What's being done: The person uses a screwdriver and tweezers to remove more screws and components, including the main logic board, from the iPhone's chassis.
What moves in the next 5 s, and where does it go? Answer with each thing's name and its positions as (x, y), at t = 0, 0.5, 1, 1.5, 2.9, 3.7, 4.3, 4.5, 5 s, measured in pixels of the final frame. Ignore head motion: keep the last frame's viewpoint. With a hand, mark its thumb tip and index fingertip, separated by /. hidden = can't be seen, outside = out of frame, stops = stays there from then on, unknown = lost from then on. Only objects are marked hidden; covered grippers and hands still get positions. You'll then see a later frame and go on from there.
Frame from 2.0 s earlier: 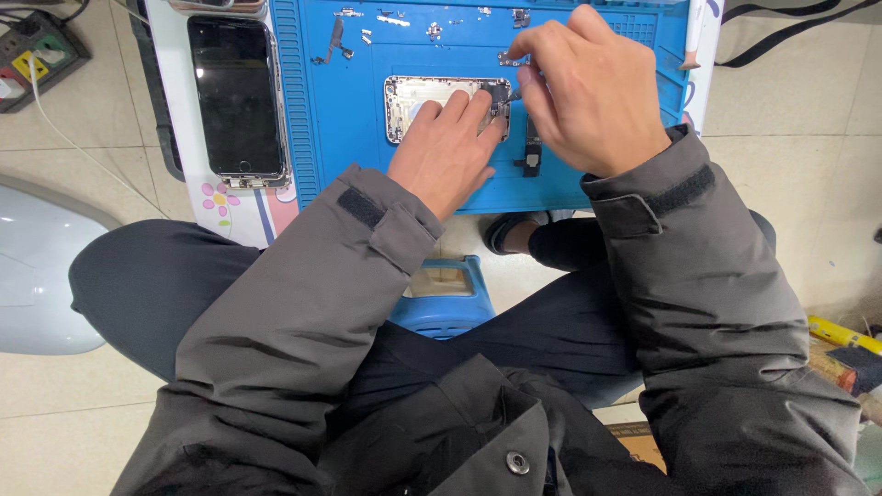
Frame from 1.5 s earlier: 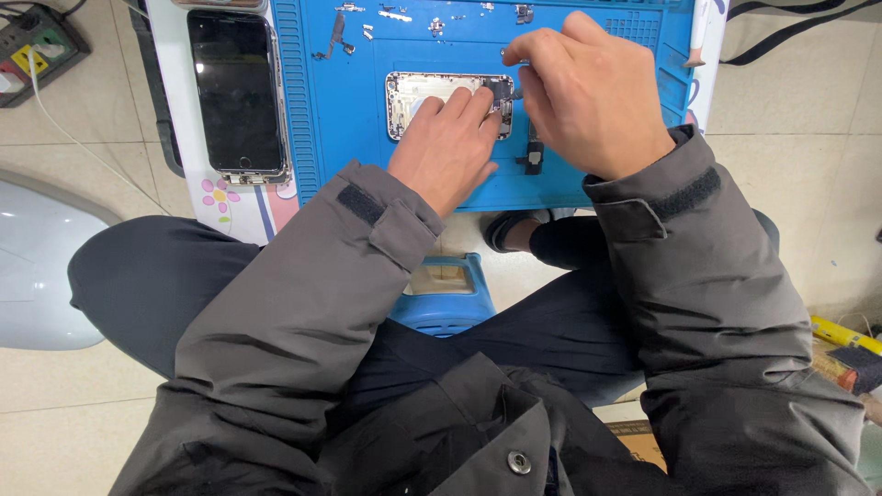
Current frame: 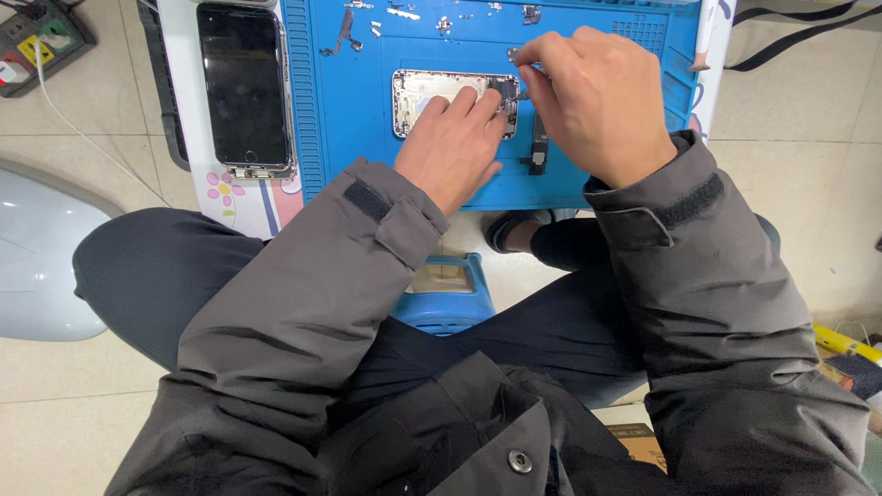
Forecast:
blue precision screwdriver: (537, 74) (537, 74) (536, 72) (538, 71) (637, 46) (626, 48) stops
left hand: (497, 163)/(493, 114) (497, 164)/(493, 113) (497, 164)/(492, 115) (497, 165)/(494, 112) (495, 164)/(499, 112) (496, 135)/(495, 126) (501, 144)/(503, 104) (508, 150)/(509, 95) (508, 146)/(509, 96)
right hand: (525, 66)/(528, 59) (528, 65)/(530, 62) (523, 66)/(524, 52) (528, 66)/(525, 53) (629, 23)/(630, 7) (601, 36)/(615, 20) stops

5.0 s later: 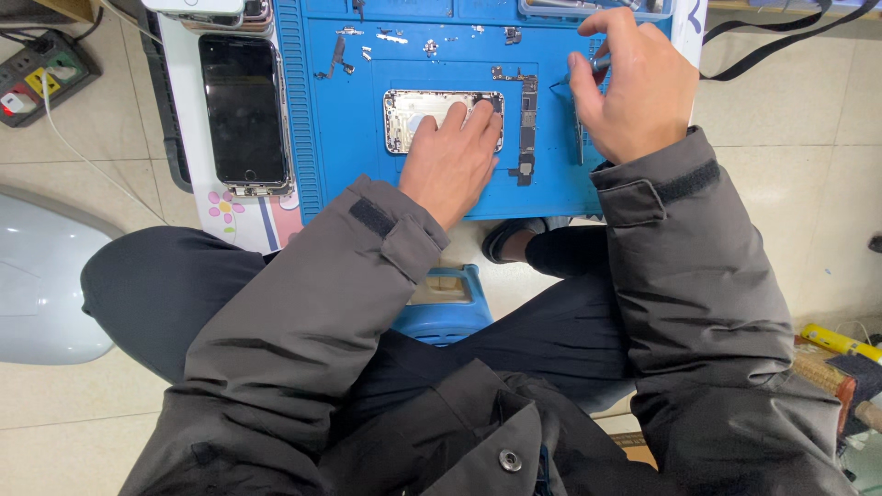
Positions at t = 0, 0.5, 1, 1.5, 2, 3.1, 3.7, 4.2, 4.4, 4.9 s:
blue precision screwdriver: (601, 63) (600, 64) (601, 65) (603, 66) (627, 74) (588, 112) (596, 99) (541, 116) stops
left hand: (495, 158)/(494, 111) (455, 145)/(451, 160) (462, 155)/(446, 175) (460, 157)/(453, 166) (497, 108)/(503, 109) (493, 111)/(512, 108) (486, 117)/(493, 110) (482, 149)/(483, 125) (490, 153)/(485, 121) (488, 155)/(485, 121)
right hand: (574, 54)/(585, 35) (575, 54)/(588, 37) (574, 55)/(587, 36) (567, 61)/(594, 37) (597, 58)/(593, 65) (554, 100)/(550, 100) (562, 86)/(558, 89) (519, 109)/(515, 115) stops

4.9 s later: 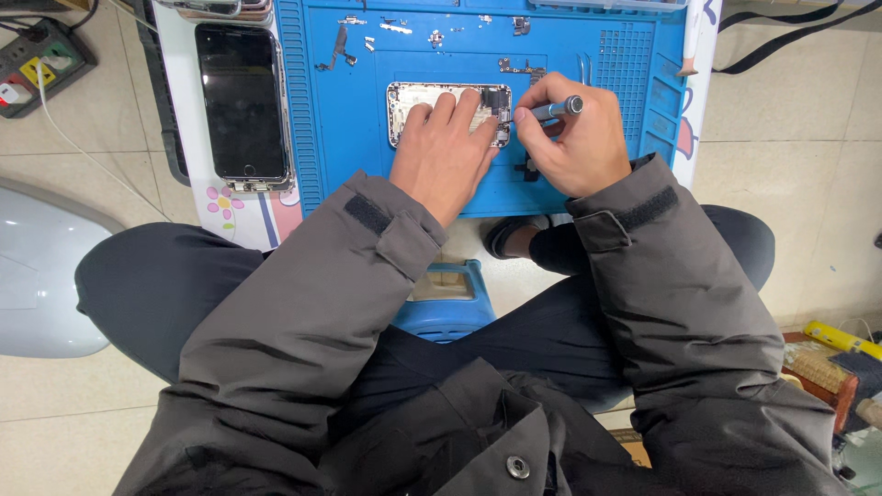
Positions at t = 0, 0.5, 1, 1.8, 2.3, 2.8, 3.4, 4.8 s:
right hand: (522, 106)/(520, 113) (509, 112)/(527, 104) (501, 109)/(528, 75) (509, 92)/(522, 93) (520, 91)/(529, 89) (526, 88)/(521, 88) (518, 92)/(528, 86) (517, 89)/(522, 84)

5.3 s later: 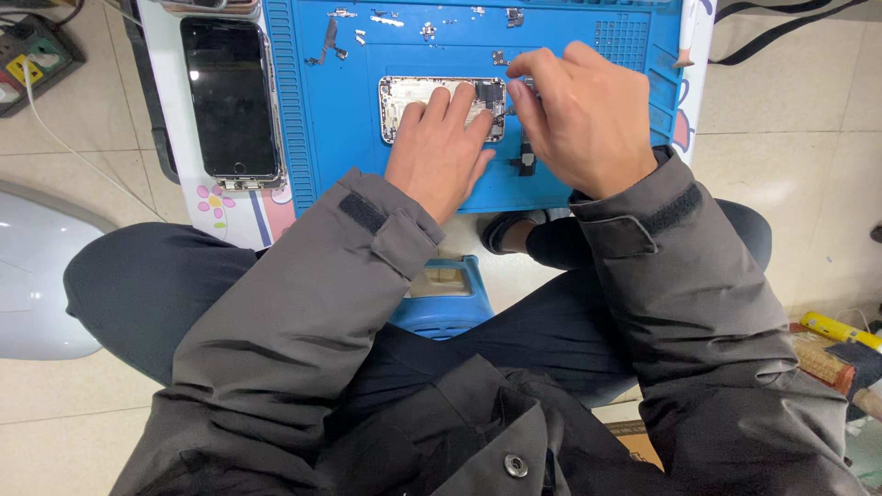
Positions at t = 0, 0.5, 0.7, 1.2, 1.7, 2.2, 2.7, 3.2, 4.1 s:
blue precision screwdriver: (529, 88) (525, 91) (516, 91) (529, 84) (524, 87) (516, 94) (512, 96) (515, 97) (582, 81)
right hand: (515, 83)/(516, 72) (520, 87)/(512, 69) (511, 81)/(510, 75) (515, 81)/(519, 71) (512, 85)/(520, 80) (513, 88)/(529, 95) (511, 89)/(524, 91) (517, 101)/(508, 82) (553, 69)/(554, 53)

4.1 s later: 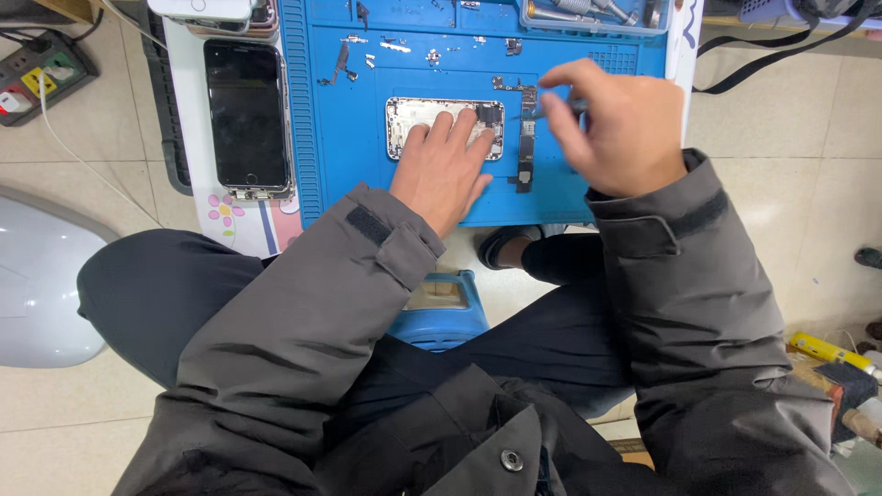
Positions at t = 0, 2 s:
blue precision screwdriver: (575, 106) (579, 4)
left hand: (488, 178)/(488, 127) (492, 167)/(478, 110)
right hand: (549, 94)/(549, 80) outside

